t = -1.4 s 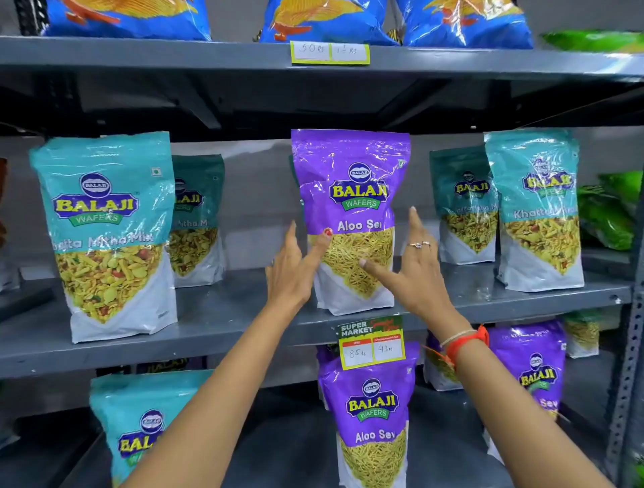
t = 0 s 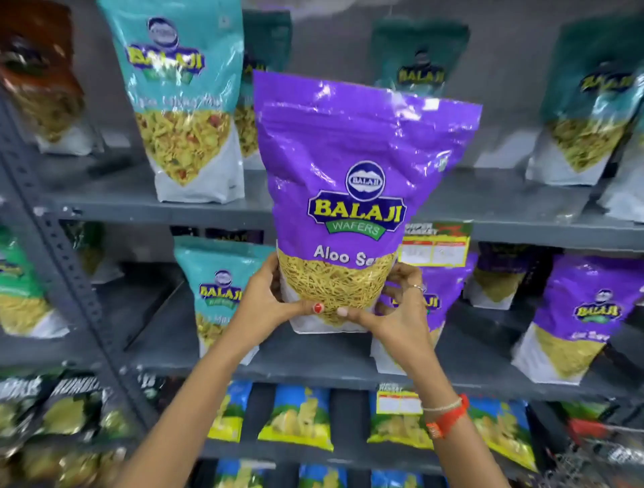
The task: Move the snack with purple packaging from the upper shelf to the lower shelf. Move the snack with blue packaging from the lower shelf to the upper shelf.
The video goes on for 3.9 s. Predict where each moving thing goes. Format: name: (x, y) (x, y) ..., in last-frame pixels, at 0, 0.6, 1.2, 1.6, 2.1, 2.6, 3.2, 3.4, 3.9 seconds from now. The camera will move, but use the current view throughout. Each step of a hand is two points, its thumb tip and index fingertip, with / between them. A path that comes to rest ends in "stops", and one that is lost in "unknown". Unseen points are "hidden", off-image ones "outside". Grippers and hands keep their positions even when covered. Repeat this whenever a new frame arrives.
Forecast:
purple Aloo Sev snack bag: (350, 206) (320, 295) (316, 302) stops
teal Khatta Mitha snack bag: (219, 294) (219, 294) (219, 294) (218, 293) (187, 290) (314, 146) (471, 75) (447, 104) (444, 92)
left hand: (318, 313)/(303, 267) (299, 347)/(286, 314) (233, 341)/(220, 337) (217, 344)/(206, 319) (189, 347)/(176, 321) (301, 243)/(282, 208) (453, 137)/(418, 130) (444, 150)/(407, 149) (377, 193)/(356, 164)
right hand: (335, 317)/(382, 271) (300, 346)/(338, 329) (261, 366)/(270, 347) (222, 343)/(248, 318) (199, 352)/(234, 315) (319, 240)/(362, 200) (464, 146)/(498, 119) (455, 156)/(482, 132) (438, 224)/(456, 210)

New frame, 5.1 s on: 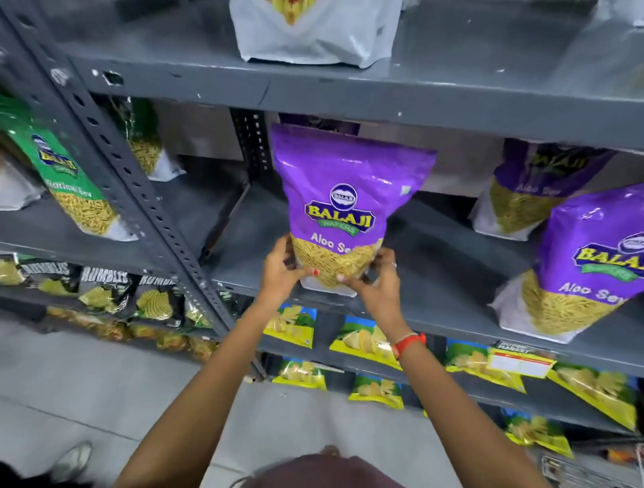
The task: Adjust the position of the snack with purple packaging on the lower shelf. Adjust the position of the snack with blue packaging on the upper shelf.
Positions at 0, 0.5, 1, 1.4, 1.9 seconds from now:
purple Aloo Sev snack bag: (337, 211) (323, 205) (335, 209) stops
left hand: (317, 277)/(297, 244) (303, 263)/(285, 230) (311, 223)/(289, 203) outside outside
right hand: (336, 279)/(365, 256) (319, 268)/(350, 245) (378, 254)/(412, 223) outside outside

